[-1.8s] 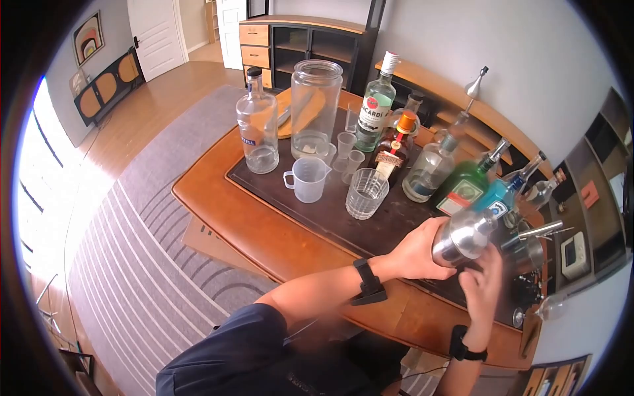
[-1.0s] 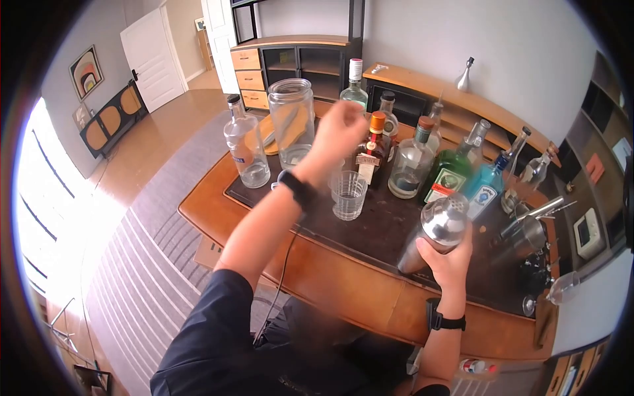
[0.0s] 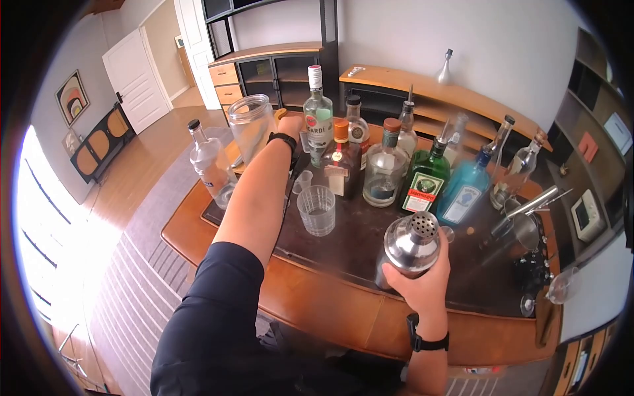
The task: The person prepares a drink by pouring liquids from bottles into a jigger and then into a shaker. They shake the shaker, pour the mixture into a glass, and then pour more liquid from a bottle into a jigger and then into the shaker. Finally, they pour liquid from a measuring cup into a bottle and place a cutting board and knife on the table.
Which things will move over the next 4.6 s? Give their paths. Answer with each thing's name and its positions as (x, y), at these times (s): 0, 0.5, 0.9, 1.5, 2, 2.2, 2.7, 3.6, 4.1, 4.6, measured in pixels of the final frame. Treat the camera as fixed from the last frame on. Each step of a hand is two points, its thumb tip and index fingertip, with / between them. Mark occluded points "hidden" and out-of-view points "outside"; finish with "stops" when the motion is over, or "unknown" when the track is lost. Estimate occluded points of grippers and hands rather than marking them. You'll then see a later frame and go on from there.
steel shaker tin: (390, 267) (393, 264) (397, 267) (395, 271) (397, 274) (396, 276) (429, 281) (454, 272) stops
steel shaker strainer lid: (414, 241) (416, 244) (416, 242) (415, 241) (416, 238) (416, 241) (466, 242) (494, 246) (472, 240) (433, 251)
small clear glass with spout: hidden hidden hidden (286, 84) (282, 52) (317, 56) (384, 240) (396, 249) stops
left hand: (298, 117)/(296, 119) (305, 129)/(299, 135) (295, 113)/(295, 128) (287, 89)/(278, 96) (279, 60)/(284, 69) (296, 68)/(307, 78) (370, 231)/(371, 234) (399, 267)/(391, 227) (395, 267)/(392, 240) (393, 271)/(393, 239)
right hand: (388, 267)/(428, 224) (389, 268)/(430, 225) (390, 269)/(431, 224) (391, 267)/(431, 224) (391, 265)/(431, 225) (389, 266)/(431, 224) (434, 264)/(473, 236) (463, 266)/(498, 238) (446, 262)/(476, 233) (432, 275)/(452, 232)

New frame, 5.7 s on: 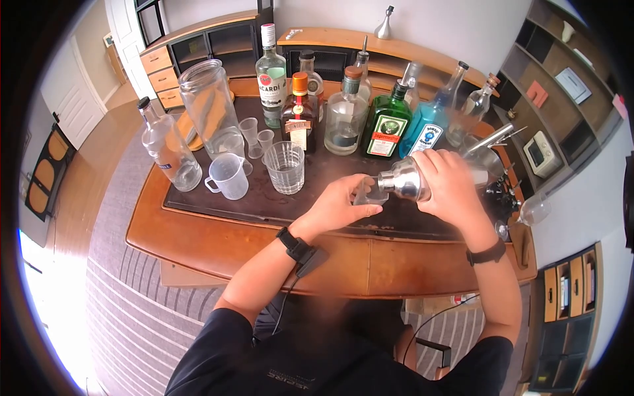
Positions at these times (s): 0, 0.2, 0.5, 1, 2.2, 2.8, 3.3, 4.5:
steel shaker tin: (458, 178) (458, 175) (465, 168) (467, 164) (462, 152) (464, 148) (467, 142) (469, 127)
steel shaker strainer lid: (402, 180) (400, 178) (399, 176) (398, 175) (397, 168) (397, 167) (397, 165) (394, 159)
right hand: (428, 191)/(418, 157) (427, 189)/(416, 154) (427, 186)/(412, 150) (426, 186)/(410, 147) (428, 179)/(407, 141) (429, 180)/(409, 138) (431, 173)/(406, 135) (427, 147)/(401, 126)

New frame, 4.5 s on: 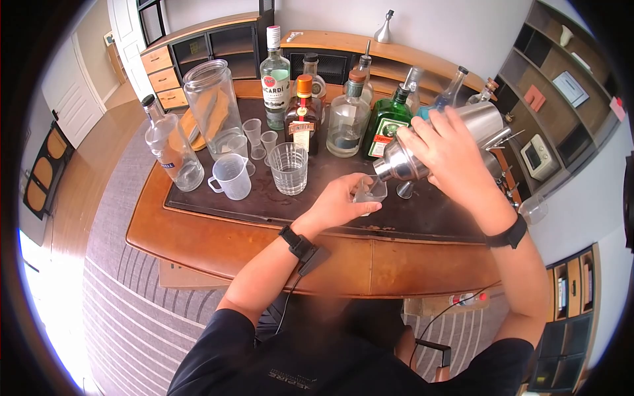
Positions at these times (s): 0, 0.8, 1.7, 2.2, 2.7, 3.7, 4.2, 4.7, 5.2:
steel shaker tin: (470, 130) (475, 111) (463, 119) (470, 107) (463, 112) (469, 101) (470, 102) (469, 101) (476, 99)
steel shaker strainer lid: (398, 160) (398, 149) (392, 164) (394, 154) (392, 164) (395, 154) (394, 154) (394, 152) (398, 145)
right hand: (430, 149)/(405, 128) (431, 132)/(410, 114) (415, 146)/(399, 131) (418, 134)/(402, 117) (411, 145)/(395, 130) (415, 135)/(400, 121) (415, 136)/(399, 120) (414, 136)/(398, 121) (420, 127)/(405, 112)

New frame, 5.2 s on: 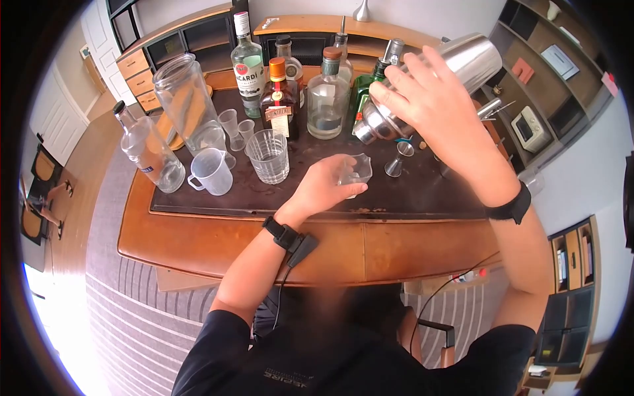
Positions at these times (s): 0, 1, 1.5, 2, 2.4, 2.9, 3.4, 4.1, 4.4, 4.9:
steel shaker tin: (464, 65) (457, 152) (439, 171) (445, 170) stops
steel shaker strainer lid: (379, 121) (467, 111) (468, 145) stops
small clear glass with spout: (355, 172) (354, 171) (353, 170) (349, 170) (349, 171) (349, 172) (350, 171) (366, 171) (377, 174) (371, 174)
cut-glass tumbler: (268, 156) (268, 156) (268, 156) (268, 156) (268, 156) (268, 156) (270, 156) (326, 170) (299, 165) (274, 161)
left hand: (364, 188)/(352, 165) (362, 187)/(353, 163) (359, 186)/(350, 161) (360, 189)/(338, 142) (370, 191)/(364, 176) (274, 164)/(228, 142) (289, 165)/(256, 145) (344, 197)/(323, 152) (315, 187)/(296, 151) (291, 176)/(267, 149)
right hand: (402, 100)/(384, 84) (448, 136)/(473, 102) (445, 161)/(463, 143) (437, 181)/(455, 156) (320, 207)/(320, 157) (355, 181)/(363, 155) (346, 183)/(348, 164) (359, 185)/(363, 161) (371, 189)/(375, 167) (371, 189)/(373, 163)

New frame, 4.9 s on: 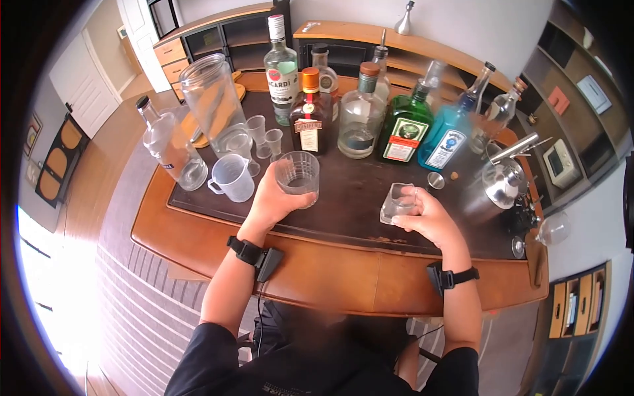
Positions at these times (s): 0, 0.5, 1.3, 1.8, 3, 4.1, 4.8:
steel shaker tin: (477, 205) (477, 205) (452, 242) (360, 220) (379, 156) (393, 160) (393, 160)
steel shaker strainer lid: (504, 182) (504, 182) (492, 221) (486, 203) (471, 219) stops
small clear glass with spout: (397, 204) (398, 205) (398, 205) (398, 205) (399, 204) (406, 208) (350, 195)
left hand: (314, 195)/(293, 163) (316, 193)/(283, 154) (391, 269)/(385, 200) (391, 255)/(362, 186) (403, 169)/(365, 127) (398, 226)/(394, 187) (357, 218)/(345, 176)
right hand: (394, 220)/(401, 191) (500, 188)/(517, 184) (460, 236)/(508, 198) (463, 224)/(492, 180) (387, 212)/(409, 182) (404, 217)/(417, 194) (405, 215)/(410, 195)

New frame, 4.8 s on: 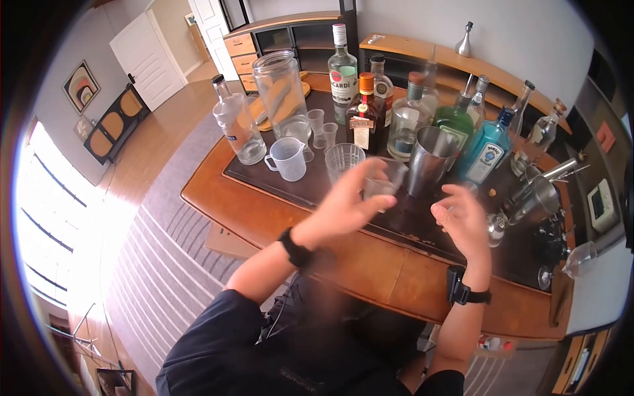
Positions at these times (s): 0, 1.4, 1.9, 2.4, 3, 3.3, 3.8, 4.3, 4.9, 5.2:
small clear glass with spout: (385, 180) (272, 133) (275, 132) (273, 130) (444, 210) stops
cut-glass tumbler: (344, 162) (344, 162) (344, 162) (344, 162) (344, 162) (344, 162) (346, 169) (327, 164) (260, 139) (263, 136)
left hand: (389, 202)/(383, 163) (262, 152)/(279, 125) (263, 142)/(284, 123) (260, 139)/(280, 117) (446, 226)/(444, 193) (439, 227)/(433, 188) (357, 181)/(321, 147) (339, 173)/(315, 144) (263, 157)/(250, 123) (262, 157)/(257, 121)
right hand: (432, 209)/(441, 194) (433, 213)/(438, 209) (434, 213)/(438, 208) (435, 211)/(440, 207) (477, 192)/(474, 195) (466, 195)/(465, 200) stops

